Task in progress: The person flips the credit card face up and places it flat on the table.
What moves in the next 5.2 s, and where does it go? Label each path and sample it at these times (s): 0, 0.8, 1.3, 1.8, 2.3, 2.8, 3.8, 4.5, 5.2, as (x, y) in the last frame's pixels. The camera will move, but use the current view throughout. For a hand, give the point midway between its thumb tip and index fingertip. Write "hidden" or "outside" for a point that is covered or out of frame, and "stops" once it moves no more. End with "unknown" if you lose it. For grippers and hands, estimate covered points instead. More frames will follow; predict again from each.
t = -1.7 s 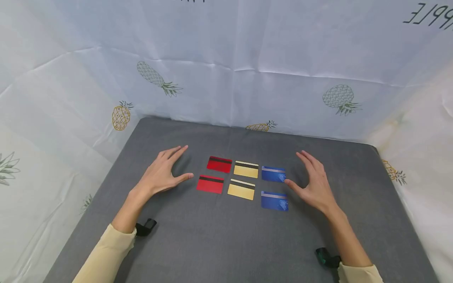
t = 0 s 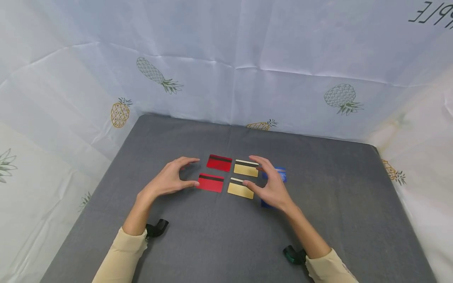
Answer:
right hand: (246, 171) (232, 176) (227, 177) (221, 176) (219, 176) (218, 178) stops

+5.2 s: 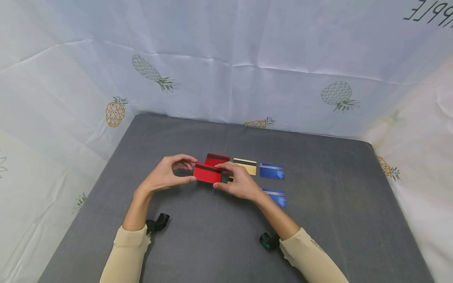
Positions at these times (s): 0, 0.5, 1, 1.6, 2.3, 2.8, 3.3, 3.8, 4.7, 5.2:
red and white credit card: (207, 174) (206, 172) (204, 172) (202, 171) (200, 169) (198, 168) (198, 169) (199, 169) stops
right hand: (213, 178) (212, 177) (209, 178) (207, 178) (205, 177) (209, 170) (208, 164) (204, 164) (200, 168) (200, 168)

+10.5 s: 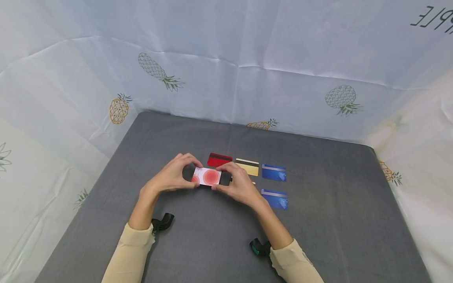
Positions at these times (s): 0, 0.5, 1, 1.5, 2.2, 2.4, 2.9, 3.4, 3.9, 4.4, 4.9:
red and white credit card: (207, 177) (208, 179) (208, 180) (207, 180) (209, 181) (209, 181) (218, 179) stops
gold credit card: (253, 183) (253, 183) (253, 183) (253, 183) (253, 183) (253, 183) (253, 183) (253, 183) (253, 183) (240, 186) (241, 184)
left hand: (198, 177) (200, 181) (200, 181) (200, 181) (200, 181) (200, 181) (209, 180) (227, 184) (232, 186) stops
right hand: (213, 181) (214, 183) (215, 184) (216, 184) (216, 184) (217, 183) (227, 183) (239, 184) (247, 187) (252, 191) (252, 191)

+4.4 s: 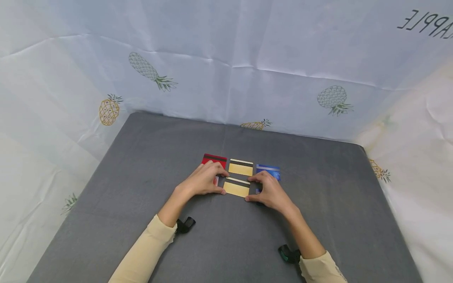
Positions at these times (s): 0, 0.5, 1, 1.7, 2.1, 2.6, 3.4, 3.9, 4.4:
gold credit card: (236, 187) (238, 184) (241, 185) (239, 184) (240, 180) (235, 177) (236, 176) (235, 173) (228, 171)
left hand: (227, 186) (227, 186) (227, 187) (226, 184) (224, 181) (222, 178) (223, 177) stops
right hand: (247, 191) (247, 192) (247, 191) (243, 189) (242, 186) (241, 182) (240, 182) stops

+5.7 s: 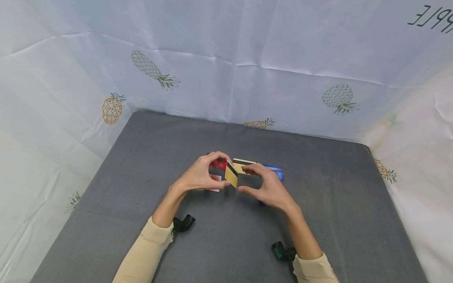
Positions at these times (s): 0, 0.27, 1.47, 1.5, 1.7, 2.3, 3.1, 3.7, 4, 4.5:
right hand: (240, 180) (244, 175) (241, 171) (241, 171) (240, 171) (237, 173) stops

